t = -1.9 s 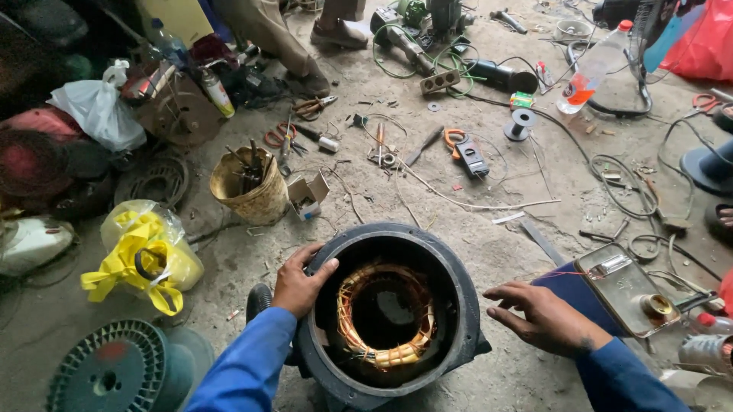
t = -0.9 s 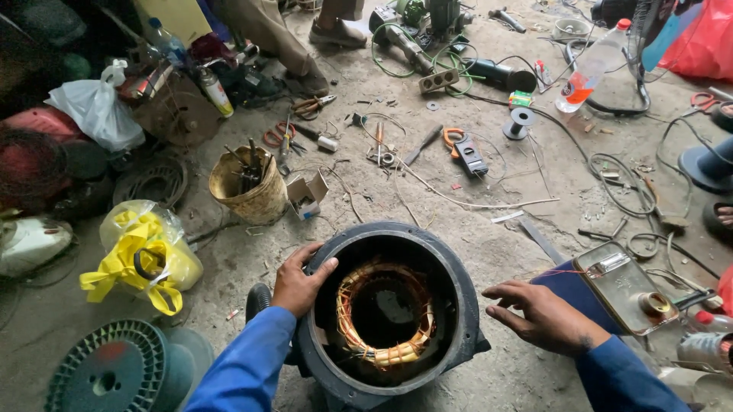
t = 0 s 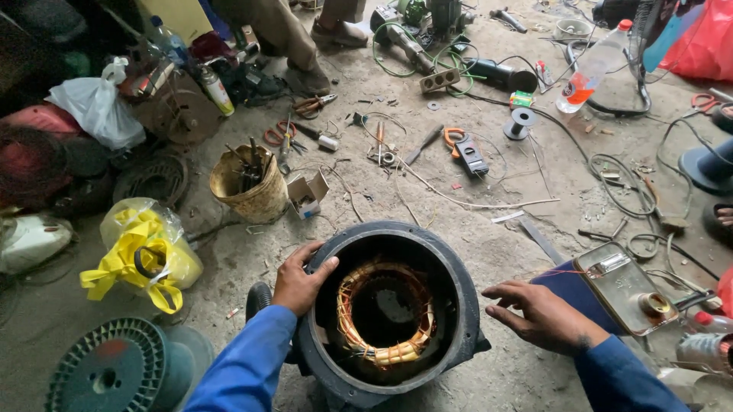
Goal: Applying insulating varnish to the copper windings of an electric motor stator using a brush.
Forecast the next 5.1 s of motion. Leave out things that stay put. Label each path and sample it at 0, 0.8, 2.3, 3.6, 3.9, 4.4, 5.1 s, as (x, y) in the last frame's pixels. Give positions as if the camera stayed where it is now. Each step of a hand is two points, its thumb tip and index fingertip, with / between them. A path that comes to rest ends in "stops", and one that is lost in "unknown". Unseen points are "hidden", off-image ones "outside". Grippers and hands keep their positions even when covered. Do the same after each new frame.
right hand: (487, 311)/(481, 298) (494, 313)/(485, 301) (495, 315)/(486, 301) (499, 319)/(489, 302) (498, 319)/(489, 303) (510, 311)/(503, 297) (500, 318)/(492, 306)

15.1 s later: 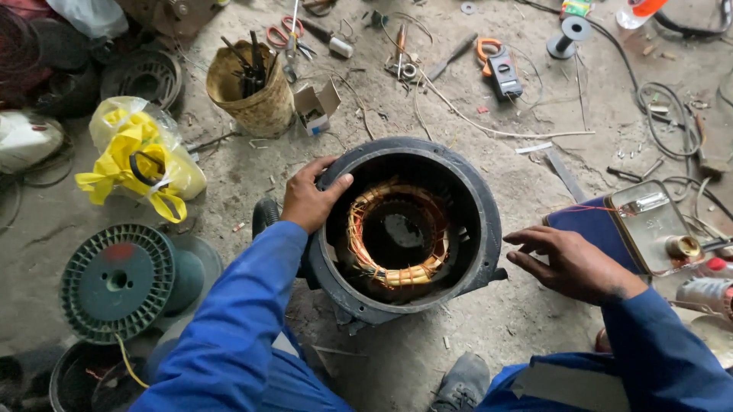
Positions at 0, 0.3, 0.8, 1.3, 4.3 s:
left hand: (350, 179)/(339, 161) (349, 179)/(338, 162) (349, 178)/(335, 161) (348, 177)/(334, 161) (346, 159)/(331, 148)

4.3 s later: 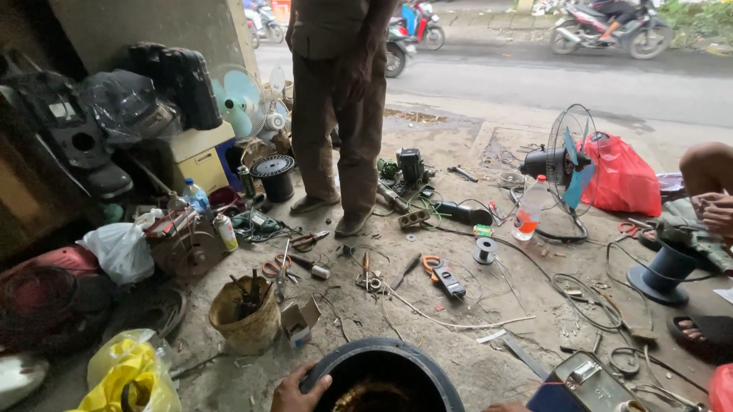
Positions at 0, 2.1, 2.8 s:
left hand: (329, 369)/(315, 361) (327, 377)/(317, 365) (332, 389)/(321, 374)

